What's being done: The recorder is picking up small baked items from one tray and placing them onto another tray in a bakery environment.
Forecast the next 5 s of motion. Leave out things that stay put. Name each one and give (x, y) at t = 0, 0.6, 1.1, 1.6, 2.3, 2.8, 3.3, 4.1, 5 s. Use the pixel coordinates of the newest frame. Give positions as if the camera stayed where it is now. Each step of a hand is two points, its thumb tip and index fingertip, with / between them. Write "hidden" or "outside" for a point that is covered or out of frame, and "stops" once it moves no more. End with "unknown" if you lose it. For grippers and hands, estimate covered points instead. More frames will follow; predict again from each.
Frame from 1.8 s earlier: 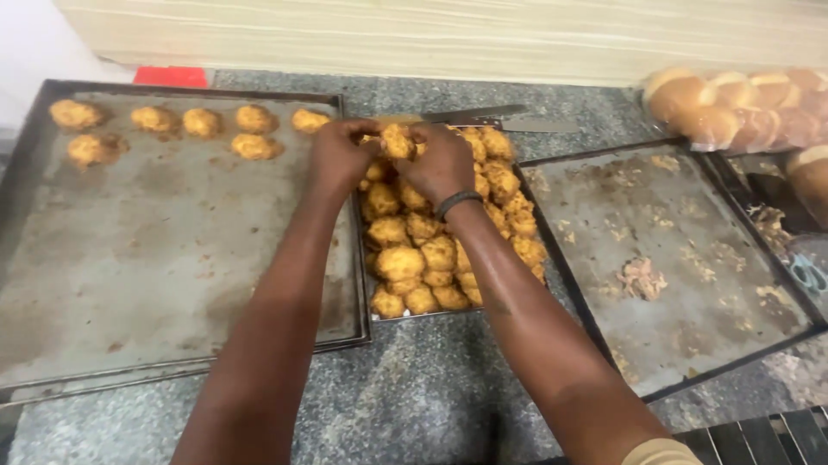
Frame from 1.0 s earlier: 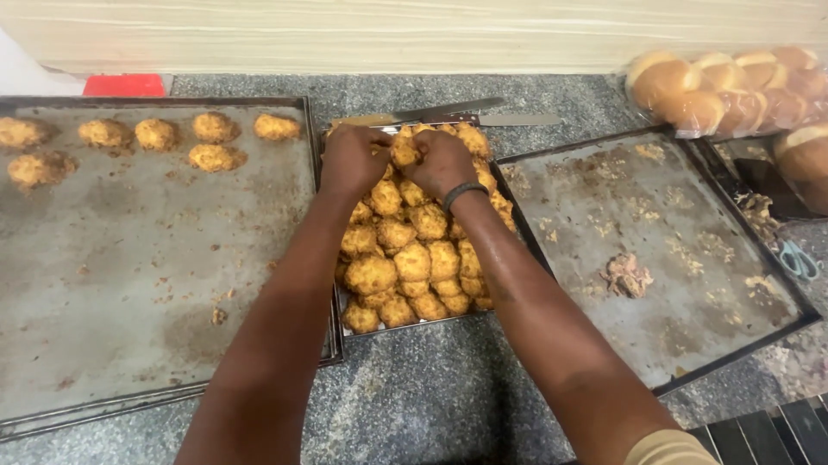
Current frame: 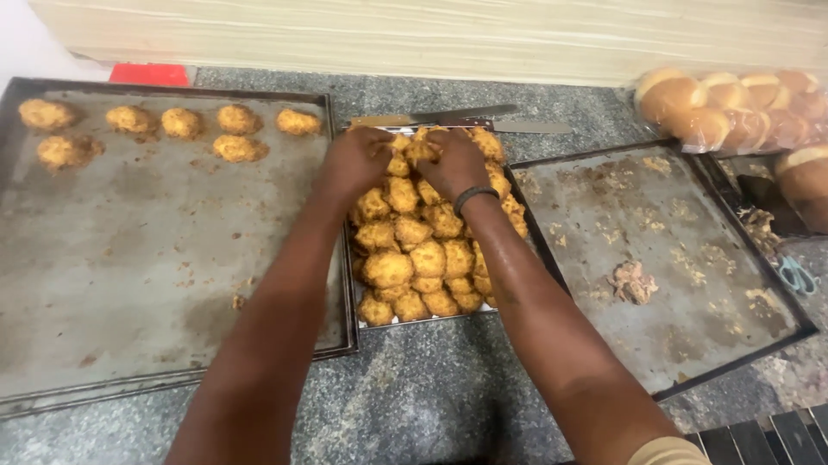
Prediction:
golden baked cookie: (419, 152) (399, 171) (399, 171) (399, 171) (399, 171) (399, 171) (399, 171) hidden hidden
golden baked cookie: (237, 147) (237, 147) (234, 162) (241, 169) (268, 176) (273, 183) (272, 177) (369, 138) (455, 132)
left hand: (390, 150)/(389, 138) (216, 168)/(211, 146) (197, 185)/(189, 149) (197, 186)/(196, 152) (216, 183)/(221, 158) (227, 188)/(230, 169) (220, 197)/(231, 169) (366, 155)/(358, 140) (462, 140)/(462, 132)
right hand: (419, 164)/(429, 143) (257, 187)/(262, 159) (228, 188)/(225, 149) (223, 185)/(215, 156) (239, 194)/(251, 168) (252, 197)/(261, 172) (246, 195)/(263, 172) (369, 153)/(385, 130) (471, 145)/(476, 128)

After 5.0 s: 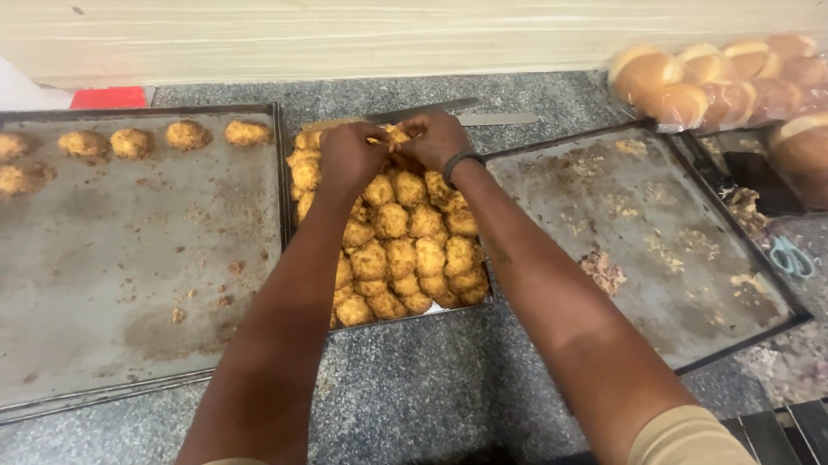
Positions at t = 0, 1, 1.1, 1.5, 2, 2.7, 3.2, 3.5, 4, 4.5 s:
golden baked cookie: (17, 178) (17, 178) (17, 178) (17, 178) (17, 178) (17, 178) (35, 200) (56, 201) (75, 215) (120, 221)
left hand: (385, 144)/(386, 136) (381, 171)/(378, 139) (384, 170)/(378, 140) (377, 167)/(377, 141) (270, 177)/(269, 151) outside outside outside outside (8, 253)/outside
right hand: (396, 149)/(403, 131) (395, 154)/(400, 141) (395, 154)/(400, 142) (390, 156)/(400, 143) (274, 175)/(277, 161) (40, 258)/(37, 234) outside (2, 224)/outside (3, 243)/outside (26, 253)/(21, 232)

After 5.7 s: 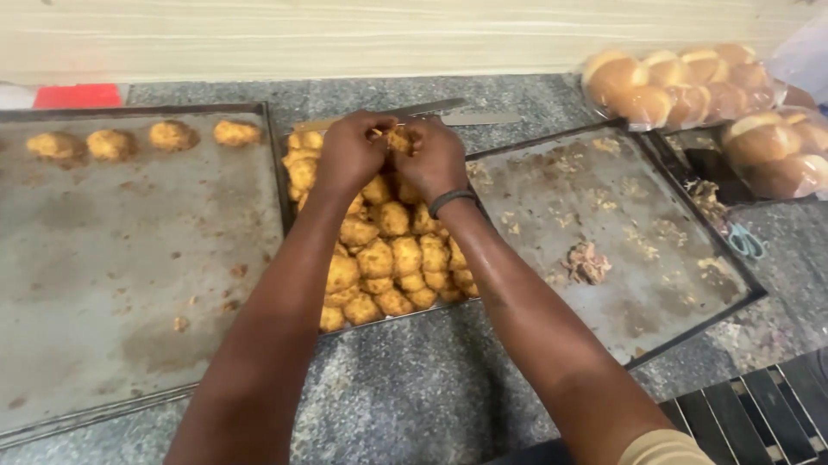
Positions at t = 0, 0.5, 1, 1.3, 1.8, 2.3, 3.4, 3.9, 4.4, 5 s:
golden baked cookie: (396, 138) (423, 144) (425, 148) (425, 151) hidden hidden hidden hidden hidden hidden
golden baked cookie: (237, 133) (237, 133) (237, 133) (237, 133) (237, 133) (237, 133) (204, 190) (211, 194) (251, 151) (353, 126)
left hand: (385, 136)/(392, 118) (416, 140)/(427, 128) (414, 146)/(422, 129) (394, 137)/(395, 117) (230, 170)/(224, 153) (93, 205)/(88, 190) (153, 219)/(124, 195) (147, 213)/(121, 163) (185, 156)/(178, 138) (314, 122)/(319, 118)
right hand: (396, 149)/(405, 129) (428, 152)/(433, 139) (434, 155)/(434, 147) (424, 160)/(437, 148) (321, 159)/(327, 146) (170, 199)/(174, 180) (170, 184)/(170, 170) (180, 211)/(165, 184) (217, 165)/(220, 139) (340, 129)/(337, 107)

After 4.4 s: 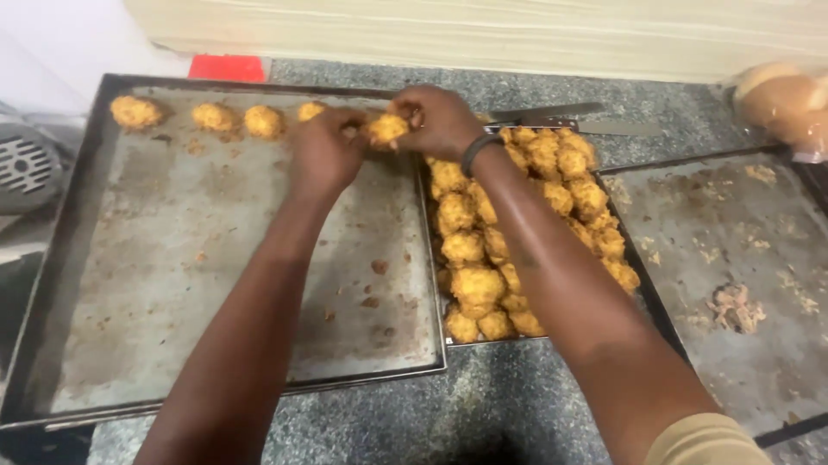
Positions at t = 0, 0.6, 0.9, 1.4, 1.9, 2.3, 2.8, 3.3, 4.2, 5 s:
golden baked cookie: (387, 129) (482, 112) (486, 116) (483, 117) (472, 120) (472, 120) (472, 120) (472, 120) hidden hidden
golden baked cookie: (312, 112) (312, 112) (312, 112) (312, 112) (312, 112) (312, 112) (313, 120) (318, 124) (397, 102) (500, 115)
left hand: (364, 134)/(360, 115) (474, 109)/(478, 105) (477, 114)/(479, 116) (486, 124)/(481, 118) (452, 91)/(447, 75) (294, 108)/(288, 83) (283, 115)/(290, 87) (294, 132)/(307, 111) (388, 105)/(382, 87) (501, 115)/(500, 112)
right hand: (388, 146)/(392, 119) (496, 118)/(493, 95) (500, 118)/(496, 102) (502, 118)/(495, 110) (491, 96)/(492, 87) (352, 116)/(347, 104) (326, 130)/(315, 104) (327, 138)/(322, 111) (410, 118)/(416, 90) (532, 123)/(531, 110)

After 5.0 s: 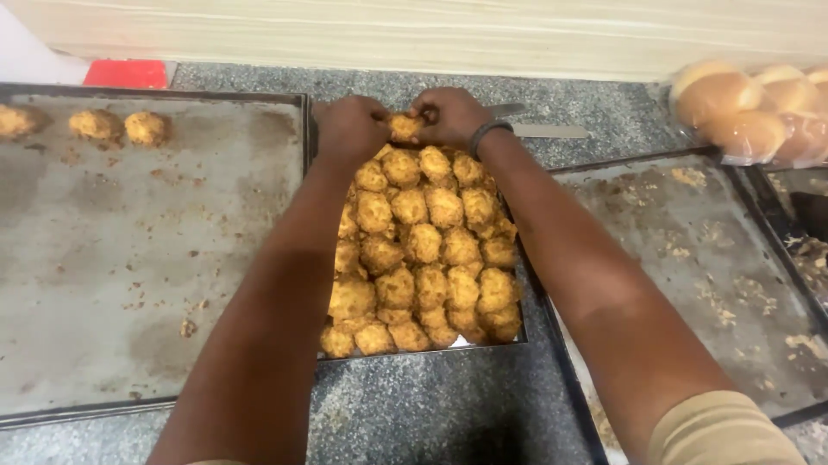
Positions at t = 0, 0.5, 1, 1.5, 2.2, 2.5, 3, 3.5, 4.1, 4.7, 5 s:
golden baked cookie: (145, 128) (145, 128) (145, 128) (145, 128) (145, 128) (141, 139) (162, 162) (167, 169) (165, 179) (224, 146) (318, 122)
left hand: (385, 129)/(387, 125) (391, 135)/(388, 134) (368, 124)/(365, 118) (200, 135)/(199, 130) (83, 192)/(84, 169) (81, 194)/(89, 187) (93, 191)/(92, 189) (110, 204)/(100, 176) (109, 196)/(117, 169) (178, 154)/(189, 132) (279, 126)/(288, 102)
right hand: (413, 137)/(414, 122) (417, 133)/(417, 131) (412, 131)/(410, 123) (297, 135)/(302, 134) (156, 176)/(120, 144) (119, 161)/(83, 119) (136, 178)/(122, 156) (132, 191)/(125, 159) (173, 189)/(160, 169) (230, 158)/(234, 139) (325, 129)/(328, 117)

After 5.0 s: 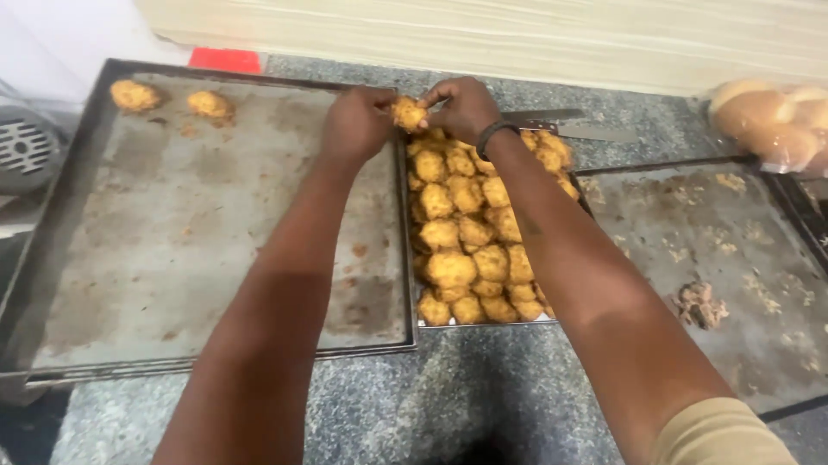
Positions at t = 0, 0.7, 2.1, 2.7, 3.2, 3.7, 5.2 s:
golden baked cookie: (409, 114) (428, 124) (414, 135) (414, 135) (414, 135) (414, 135) hidden
golden baked cookie: (210, 105) (210, 105) (210, 105) (210, 105) (206, 114) (213, 121) (436, 106)
left hand: (387, 114)/(394, 93) (408, 125)/(417, 112) (382, 132)/(380, 117) (192, 172)/(192, 154) (156, 124)/(161, 101) (175, 121)/(183, 105) (430, 88)/(416, 85)
right hand: (421, 120)/(424, 109) (441, 127)/(440, 120) (416, 113)/(415, 107) (253, 177)/(255, 165) (205, 142)/(207, 124) (206, 133)/(205, 113) (442, 113)/(447, 100)

